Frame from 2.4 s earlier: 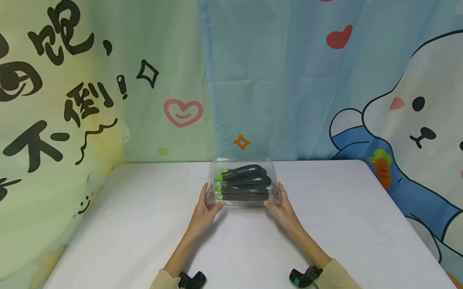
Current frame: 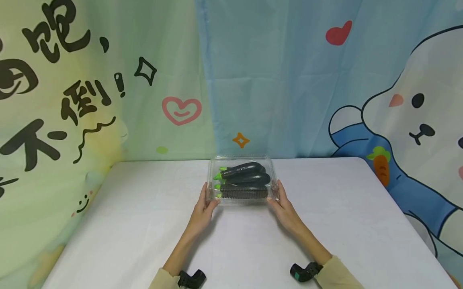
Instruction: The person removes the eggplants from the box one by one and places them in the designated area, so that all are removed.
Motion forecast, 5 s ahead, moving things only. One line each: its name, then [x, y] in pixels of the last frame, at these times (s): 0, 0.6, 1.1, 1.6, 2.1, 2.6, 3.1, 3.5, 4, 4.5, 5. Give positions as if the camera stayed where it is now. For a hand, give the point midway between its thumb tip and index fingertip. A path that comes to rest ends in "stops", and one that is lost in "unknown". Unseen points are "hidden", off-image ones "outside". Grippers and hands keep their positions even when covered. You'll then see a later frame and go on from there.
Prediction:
clear plastic box lid: [242, 178] [242, 178] [242, 178] [242, 178] [242, 178] [242, 178] [241, 177] [242, 176] [242, 173] [241, 134] [241, 134]

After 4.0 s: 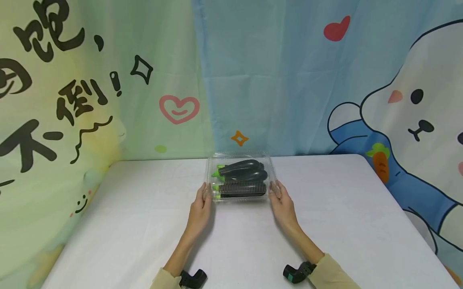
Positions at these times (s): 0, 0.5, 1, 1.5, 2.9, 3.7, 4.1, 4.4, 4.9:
clear plastic box lid: [240, 172] [239, 132] stops
left hand: [214, 186] [214, 184] [213, 182] [213, 178] [215, 169] stops
right hand: [278, 183] [277, 183] [277, 181] [277, 177] [275, 161] [244, 159] [239, 163] stops

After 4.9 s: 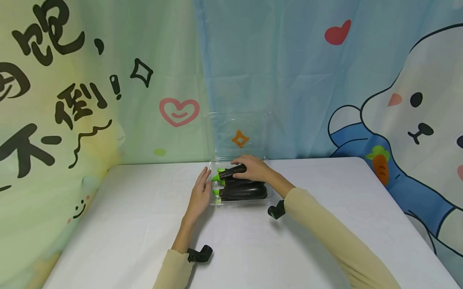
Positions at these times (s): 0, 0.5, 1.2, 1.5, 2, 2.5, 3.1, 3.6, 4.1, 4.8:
dark purple eggplant with green stem: [239, 169] [238, 170] [239, 169] [240, 167] [247, 162] [256, 156] [267, 155] [274, 153] [281, 153] [289, 155]
right hand: [237, 169] [235, 171] [234, 170] [238, 167] [247, 162] [256, 156] [267, 155] [274, 152] [281, 151] [290, 150]

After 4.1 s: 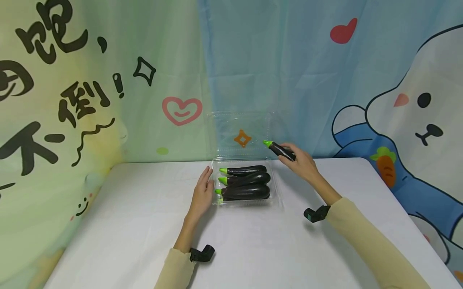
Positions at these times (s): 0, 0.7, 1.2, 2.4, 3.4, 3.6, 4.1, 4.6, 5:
dark purple eggplant with green stem: [284, 153] [293, 155] [297, 160] [291, 174] stops
right hand: [284, 151] [293, 150] [299, 153] [294, 168] [293, 169] [292, 168] [293, 154] [276, 155] [249, 185]

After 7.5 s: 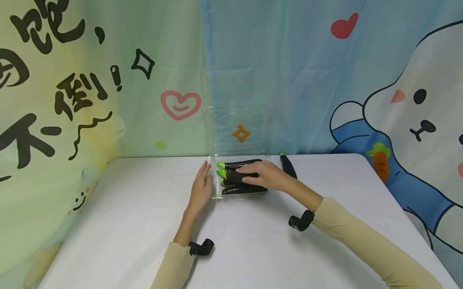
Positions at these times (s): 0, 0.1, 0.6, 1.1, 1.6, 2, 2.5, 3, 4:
dark purple eggplant with green stem: [247, 177] [248, 176] [253, 170] [261, 165] [267, 161] [276, 159] [291, 158] [303, 158] [311, 162]
right hand: [245, 175] [245, 174] [250, 168] [256, 163] [263, 157] [272, 154] [287, 153] [301, 152] [310, 154]

